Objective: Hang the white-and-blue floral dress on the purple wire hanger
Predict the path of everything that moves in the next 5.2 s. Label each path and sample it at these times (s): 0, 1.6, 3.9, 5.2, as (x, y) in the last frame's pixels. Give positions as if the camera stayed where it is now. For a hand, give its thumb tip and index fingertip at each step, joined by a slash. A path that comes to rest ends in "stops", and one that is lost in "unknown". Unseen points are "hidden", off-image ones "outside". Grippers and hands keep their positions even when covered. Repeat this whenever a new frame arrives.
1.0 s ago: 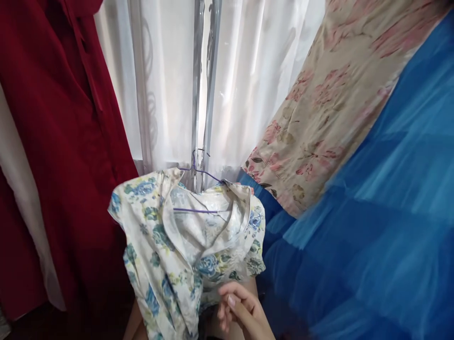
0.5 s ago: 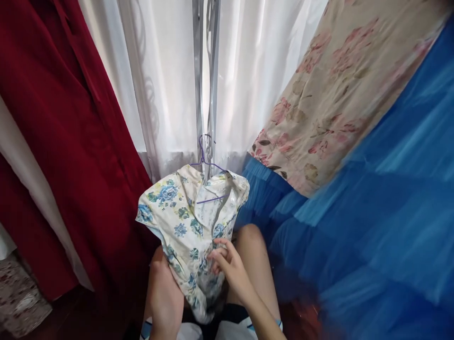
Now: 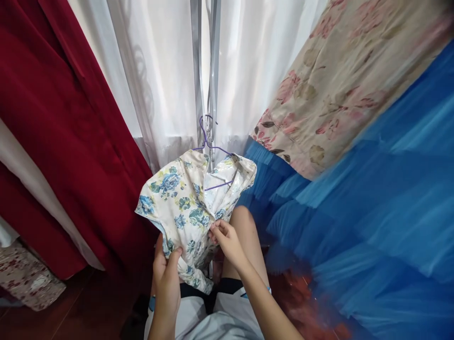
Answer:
white-and-blue floral dress: (192, 217) (207, 214) (254, 247) (204, 206)
left hand: (179, 248)/(171, 234) (203, 225)/(201, 220) (228, 293)/(229, 269) (156, 160)/(160, 163)
right hand: (211, 226)/(213, 233) (212, 171)/(210, 179) (263, 197)/(274, 199) (229, 154)/(228, 163)

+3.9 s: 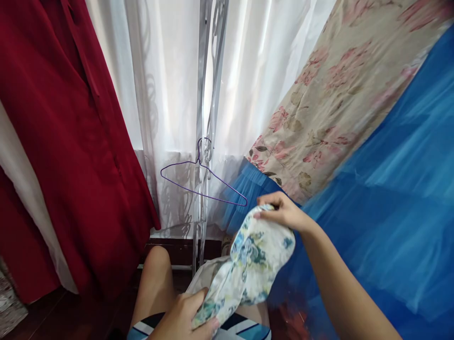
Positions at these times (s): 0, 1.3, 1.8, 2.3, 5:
white-and-blue floral dress: (245, 269) (198, 223) (199, 228) (200, 233) (163, 268)
purple wire hanger: (201, 177) (201, 177) (201, 177) (201, 177) (209, 218)
left hand: (216, 322)/(218, 294) (154, 172)/(158, 176) unknown
right hand: (254, 217)/(265, 220) (224, 173)/(224, 181) unknown

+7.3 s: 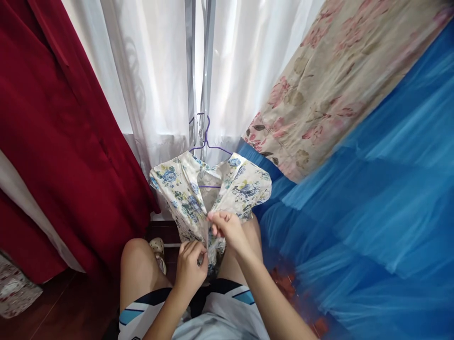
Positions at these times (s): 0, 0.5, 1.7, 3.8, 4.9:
white-and-blue floral dress: (206, 208) (205, 205) (215, 200) (204, 248) (195, 203)
left hand: (203, 254)/(206, 260) (213, 231)/(215, 225) (176, 189)/(174, 193) (174, 242)/(161, 248) (190, 148)/(184, 152)
right hand: (208, 214)/(209, 226) (216, 164)/(214, 174) (226, 204)/(229, 214) (226, 230)/(228, 230) (216, 188)/(213, 192)

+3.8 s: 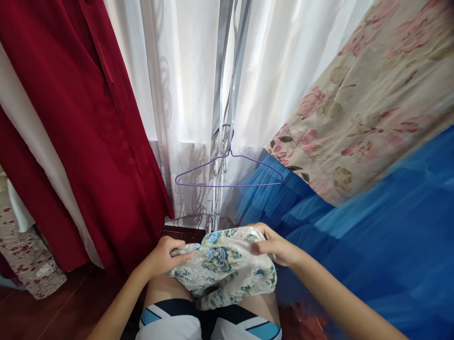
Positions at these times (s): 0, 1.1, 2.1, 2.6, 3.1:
white-and-blue floral dress: (223, 266) (215, 214) (229, 216) (218, 225) (224, 217)
left hand: (191, 253)/(177, 257) (213, 157)/(206, 160) (183, 168)/(182, 168) (177, 173)/(178, 172) (165, 175)/(167, 172)
right hand: (250, 250)/(251, 251) (238, 200)/(234, 204) (276, 194)/(281, 202) unknown

